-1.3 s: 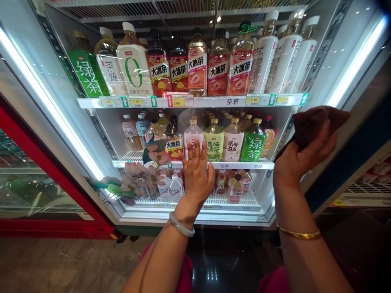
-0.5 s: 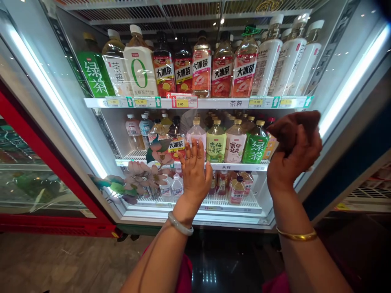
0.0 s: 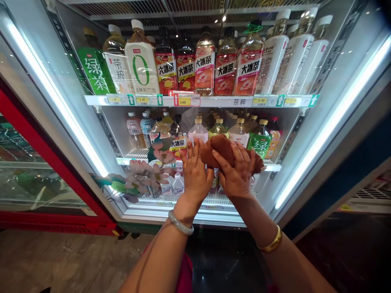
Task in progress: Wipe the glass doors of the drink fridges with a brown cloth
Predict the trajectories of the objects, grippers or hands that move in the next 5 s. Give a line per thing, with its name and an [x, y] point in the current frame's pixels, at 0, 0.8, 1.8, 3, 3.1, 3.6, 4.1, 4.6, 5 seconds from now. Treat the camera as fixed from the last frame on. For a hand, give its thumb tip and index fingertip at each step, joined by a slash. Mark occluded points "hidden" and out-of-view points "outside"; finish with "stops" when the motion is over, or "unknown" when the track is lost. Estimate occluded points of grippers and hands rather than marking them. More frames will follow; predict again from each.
brown cloth: [227, 155] [244, 129] [257, 122] [209, 150] [222, 144] [196, 142] [181, 124] [164, 101] [150, 74]
left hand: [206, 164]/[203, 140] [203, 163]/[199, 141] [189, 167]/[186, 144] [170, 139]/[157, 115] [170, 140]/[158, 116] [167, 145]/[155, 117] [162, 144]/[161, 121] [144, 138]/[126, 108] [133, 134]/[115, 105]
right hand: [220, 164]/[214, 151] [236, 146]/[235, 121] [246, 143]/[253, 116] [209, 160]/[196, 146] [219, 154]/[210, 137] [200, 152]/[182, 139] [187, 136]/[167, 119] [172, 117]/[148, 101] [159, 97]/[135, 73]

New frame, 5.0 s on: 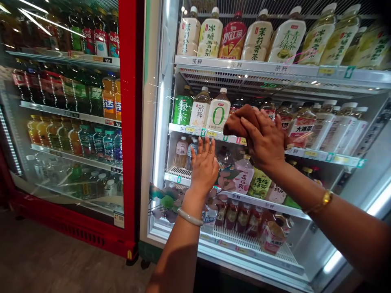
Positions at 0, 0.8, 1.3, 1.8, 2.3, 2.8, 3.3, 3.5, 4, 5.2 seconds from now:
brown cloth: [249, 125] [223, 116] [231, 116] [231, 141] [246, 133] [262, 112] [298, 94] [311, 121] [332, 121] outside
left hand: [212, 158]/[214, 137] [209, 147]/[202, 128] [205, 150]/[197, 132] [216, 150]/[205, 132] [229, 144]/[223, 122] [245, 127]/[242, 103] [278, 123]/[276, 97] [287, 128]/[288, 101] [316, 124]/[310, 96] [368, 136]/[369, 105]
right hand: [246, 138]/[239, 123] [223, 123]/[214, 111] [230, 130]/[220, 122] [235, 152]/[225, 148] [254, 145]/[243, 141] [267, 129]/[257, 123] [295, 113]/[288, 102] [318, 131]/[306, 125] [334, 137]/[325, 129] [383, 144]/[383, 131]

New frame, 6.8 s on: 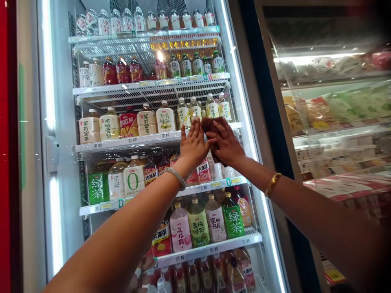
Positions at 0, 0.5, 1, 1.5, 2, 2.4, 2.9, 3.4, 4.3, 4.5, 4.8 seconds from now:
brown cloth: [214, 132] [207, 122] [198, 115] [183, 119] [170, 126] [145, 146] [125, 143] [110, 139] [98, 147] [83, 158] [95, 162]
left hand: [214, 138]/[204, 121] [193, 132]/[190, 115] [179, 137]/[178, 119] [163, 140]/[161, 122] [145, 145]/[144, 127] [135, 150]/[134, 132] [121, 152]/[120, 135] [109, 158]/[110, 144] [87, 166]/[84, 149] [86, 169]/[87, 154] [90, 175]/[88, 156]
right hand: [215, 143]/[209, 134] [205, 134]/[200, 125] [194, 128]/[191, 119] [179, 132]/[174, 121] [173, 142]/[163, 132] [153, 158]/[140, 152] [132, 160]/[121, 151] [115, 154]/[104, 144] [106, 164]/[93, 154] [95, 177]/[81, 165] [107, 176]/[91, 168]

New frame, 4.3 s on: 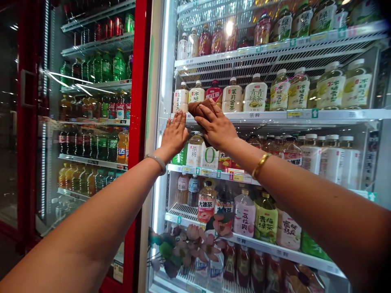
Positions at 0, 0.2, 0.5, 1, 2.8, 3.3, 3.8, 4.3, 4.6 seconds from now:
brown cloth: [202, 112] [189, 121] [199, 126] [229, 137] hidden [203, 100] [213, 80] [220, 33] [202, 25]
left hand: [188, 129]/[185, 113] [187, 131]/[186, 118] [189, 136]/[188, 120] [215, 147]/[213, 130] [193, 126]/[202, 110] [180, 102]/[184, 85] [181, 85]/[188, 71] [181, 70]/[185, 48] [189, 62]/[192, 39]
right hand: [204, 130]/[196, 118] [194, 139]/[186, 126] [206, 141]/[195, 130] [237, 155]/[223, 146] unknown

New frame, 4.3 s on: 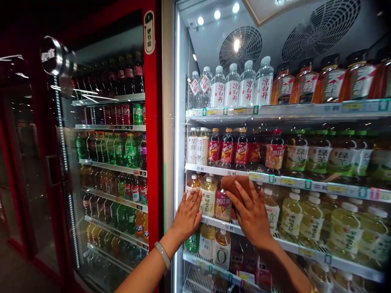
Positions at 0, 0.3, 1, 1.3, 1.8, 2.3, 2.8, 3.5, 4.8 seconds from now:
brown cloth: [238, 190] [220, 178] [231, 157] [222, 150] [237, 143] [274, 142] [297, 142] [349, 155] outside
left hand: [200, 209]/[203, 193] [207, 201]/[210, 185] [199, 171]/[199, 153] [206, 168]/[207, 151] [212, 166]/[208, 148] [248, 154]/[249, 133] [276, 151]/[278, 127] [324, 160]/[324, 135] outside
right hand: [233, 204]/[224, 192] [224, 192]/[214, 182] [224, 172]/[216, 161] [224, 166]/[214, 156] [236, 162]/[227, 149] [262, 160]/[258, 145] [284, 160]/[282, 145] [327, 171]/[332, 154] outside

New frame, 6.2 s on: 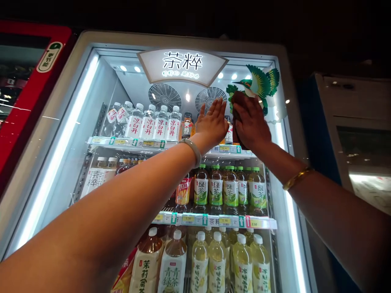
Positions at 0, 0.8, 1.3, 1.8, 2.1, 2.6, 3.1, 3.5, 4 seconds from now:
brown cloth: [242, 110] [207, 115] [199, 109] [217, 109] [195, 112] [192, 109] [171, 107] [172, 100] [169, 104]
left hand: [223, 123]/[225, 104] [199, 127]/[202, 111] [188, 126]/[191, 109] [189, 127]/[191, 109] [188, 126]/[191, 111] [179, 128]/[187, 112] [158, 125]/[161, 107] stops
right hand: [236, 122]/[233, 108] [204, 128]/[201, 114] [196, 126]/[193, 110] [211, 124]/[209, 106] [196, 127]/[192, 112] [189, 122]/[186, 104] [168, 123]/[162, 100] [168, 115]/[166, 97] [168, 122]/[162, 102]

